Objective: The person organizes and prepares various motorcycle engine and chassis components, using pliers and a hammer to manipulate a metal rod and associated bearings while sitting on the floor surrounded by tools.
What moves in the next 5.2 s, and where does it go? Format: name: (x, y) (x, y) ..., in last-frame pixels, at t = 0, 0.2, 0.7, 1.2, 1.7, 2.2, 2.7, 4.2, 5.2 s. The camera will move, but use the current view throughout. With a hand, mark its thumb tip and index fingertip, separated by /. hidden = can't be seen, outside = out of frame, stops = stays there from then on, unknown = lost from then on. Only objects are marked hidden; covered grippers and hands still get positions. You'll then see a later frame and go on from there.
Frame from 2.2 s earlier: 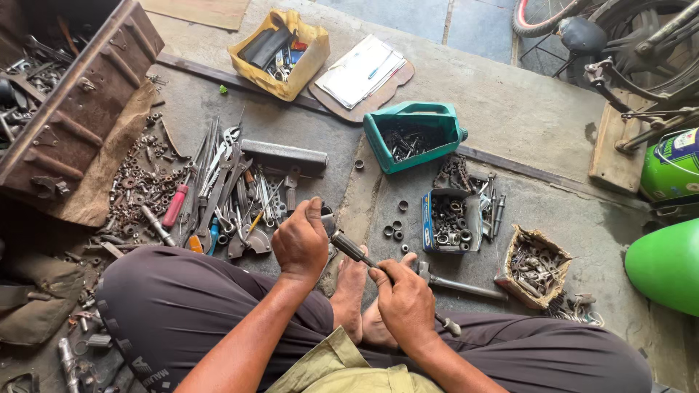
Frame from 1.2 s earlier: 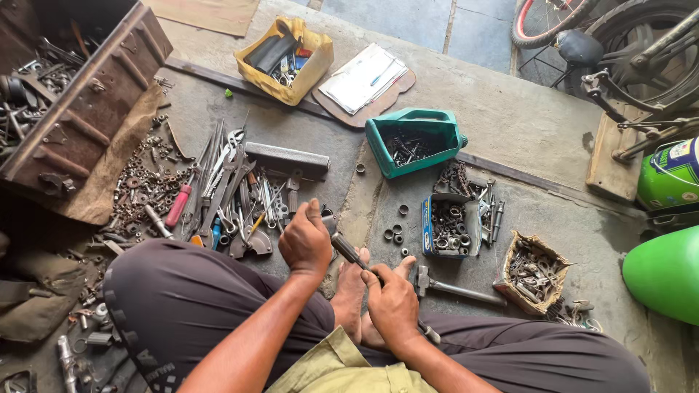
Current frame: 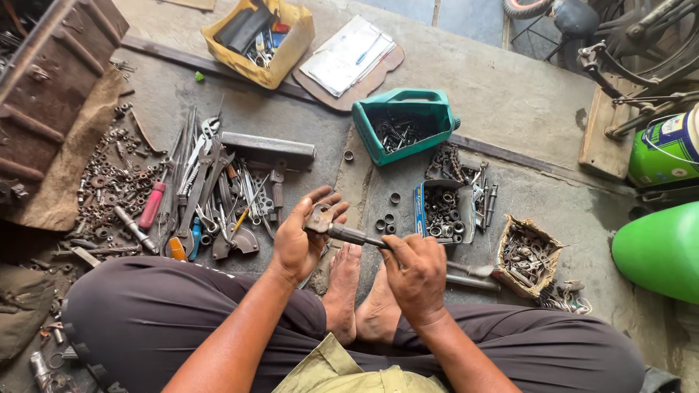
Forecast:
metal rod with splined shaft and lever plate: (384, 245) (390, 238) (382, 244) (384, 242) (383, 238) (387, 239) (382, 248) (259, 173) outside
rectangular steel bar: (268, 148) (268, 148) (268, 148) (268, 148) (268, 148) (268, 148) (268, 148) (318, 141) (273, 160)
left hand: (304, 201)/(329, 192) (317, 207)/(335, 201) (313, 199)/(328, 212) (313, 199)/(325, 214) (310, 201)/(324, 215) (317, 204)/(336, 204) (324, 210)/(333, 211) (276, 193)/(273, 201) outside
right hand: (380, 249)/(385, 237) (389, 243)/(392, 232) (387, 247)/(390, 234) (397, 252)/(402, 236) (388, 251)/(395, 230) (391, 244)/(391, 236) (386, 252)/(383, 255) (313, 173)/(333, 166) (243, 182)/(238, 170)

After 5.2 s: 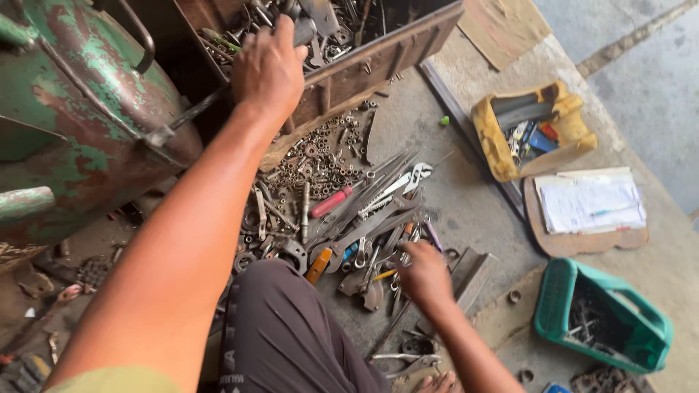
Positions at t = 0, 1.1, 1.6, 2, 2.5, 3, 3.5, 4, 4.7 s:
metal rod with splined shaft and lever plate: (224, 93) (238, 114) (238, 117) (238, 118) (234, 117) (230, 118) (218, 118) (213, 118) (206, 119)
left hand: (306, 43)/(289, 31) (330, 69)/(288, 88) (331, 69)/(288, 84) (328, 69)/(287, 88) (327, 69)/(284, 82) (323, 66)/(281, 81) (312, 65)/(270, 76) (307, 68)/(268, 87) (296, 63)/(264, 92)
right hand: (395, 261)/(400, 247) (341, 159)/(341, 138) (361, 143)/(351, 130) (333, 150)/(327, 134) (298, 174)/(295, 152) (279, 221)/(274, 192) (319, 196)/(305, 176) (322, 181)/(317, 165) (312, 234)/(298, 208)

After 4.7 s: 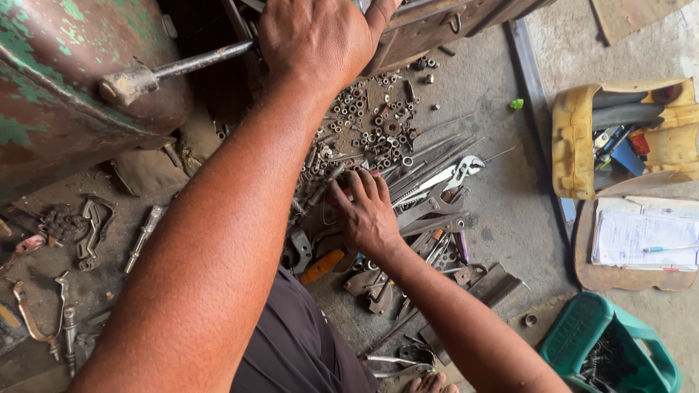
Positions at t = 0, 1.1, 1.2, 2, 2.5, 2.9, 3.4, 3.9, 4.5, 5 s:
metal rod with splined shaft and lever plate: (247, 46) (249, 46) (248, 45) (250, 41) (246, 38) (250, 39) (255, 48) (257, 41) (261, 47) (259, 42)
left hand: outside/(335, 23) outside/(333, 9) outside/(332, 10) (396, 0)/(337, 16) outside/(336, 23) outside/(341, 24) outside/(342, 16) (411, 2)/(344, 10) (415, 6)/outside (414, 1)/outside
right hand: (342, 216)/(336, 181) (320, 206)/(298, 182) (328, 208)/(311, 189) (282, 179)/(272, 159) (303, 162)/(294, 133) (300, 169)/(292, 142) (319, 147)/(317, 129) (350, 138)/(348, 115) (363, 127)/(357, 109) (379, 119)/(383, 93)

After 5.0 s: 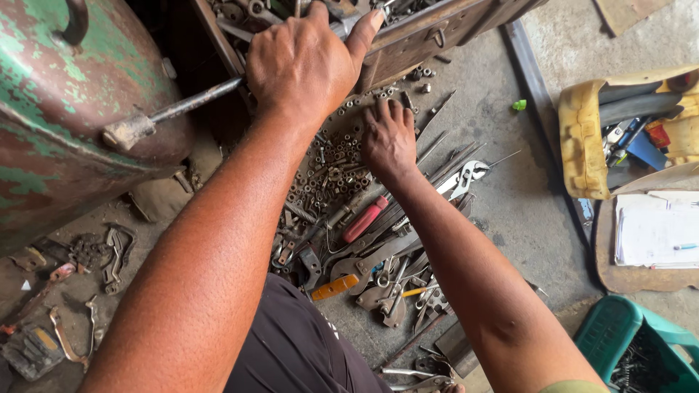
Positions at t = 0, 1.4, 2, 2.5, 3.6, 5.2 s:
metal rod with splined shaft and lever plate: (237, 82) (231, 77) (230, 61) (233, 67) (227, 69) hidden
left hand: (373, 23)/(313, 26) (372, 20)/(312, 27) (371, 10)/(315, 22) (369, 18)/(318, 25) (369, 15)/(312, 33) (440, 99)/(417, 70)
right hand: (368, 132)/(369, 106) (352, 134)/(337, 104) (308, 238)/(298, 216) (344, 135)/(328, 110) (341, 119)/(342, 112) (518, 350)/(511, 327)

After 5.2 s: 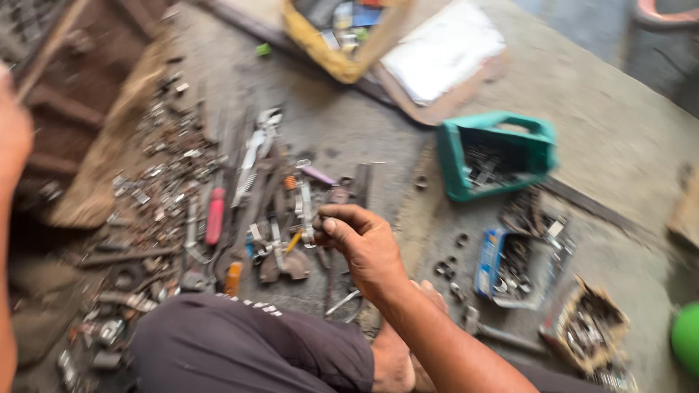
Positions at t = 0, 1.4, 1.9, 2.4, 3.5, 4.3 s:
metal rod with splined shaft and lever plate: hidden (308, 232) (309, 233) (318, 242) (337, 245) (341, 253)
small metal nut: (319, 223) (383, 225) (383, 222) hidden hidden hidden
left hand: (67, 108)/(36, 100) (362, 231)/(355, 218) (363, 231)/(357, 218) (362, 234)/(349, 227) (366, 221)/(350, 222) (366, 221)/(351, 221)
right hand: (328, 222)/(320, 210) (384, 227)/(388, 222) (388, 222)/(391, 219) (383, 228)/(383, 218) (384, 202)/(385, 199) (381, 202)/(378, 199)

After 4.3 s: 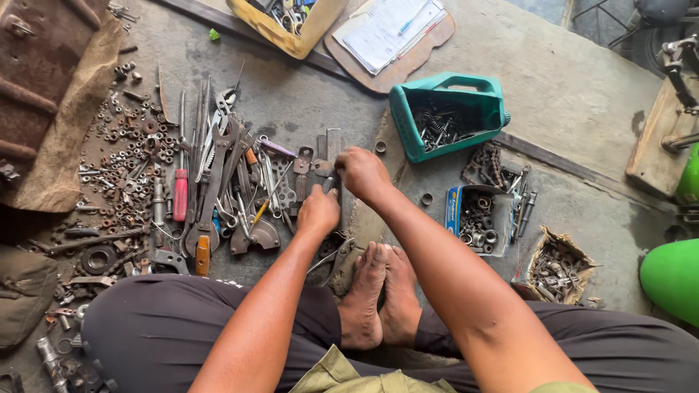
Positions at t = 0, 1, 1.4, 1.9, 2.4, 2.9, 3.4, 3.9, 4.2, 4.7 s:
metal rod with splined shaft and lever plate: (313, 223) (323, 226) (330, 231) (324, 243) (337, 235) (331, 240) (331, 238) (328, 239) (324, 241) (304, 236)
left hand: (333, 189)/(321, 193) (336, 193)/(322, 194) (341, 198)/(328, 200) (307, 194)/(303, 196) (144, 161)/(135, 154) (200, 133)/(195, 130) (339, 175)/(336, 169) (325, 180)/(316, 164) (336, 211)/(325, 202) (330, 205)/(326, 198)
right hand: (342, 168)/(339, 165) (352, 230)/(355, 230) (334, 185)/(336, 167) (329, 182)/(336, 166) (333, 180)/(336, 162) (330, 184)/(337, 166) (338, 185)/(342, 164) (332, 183)/(341, 161) (333, 184)/(343, 161) (464, 303)/(477, 292)

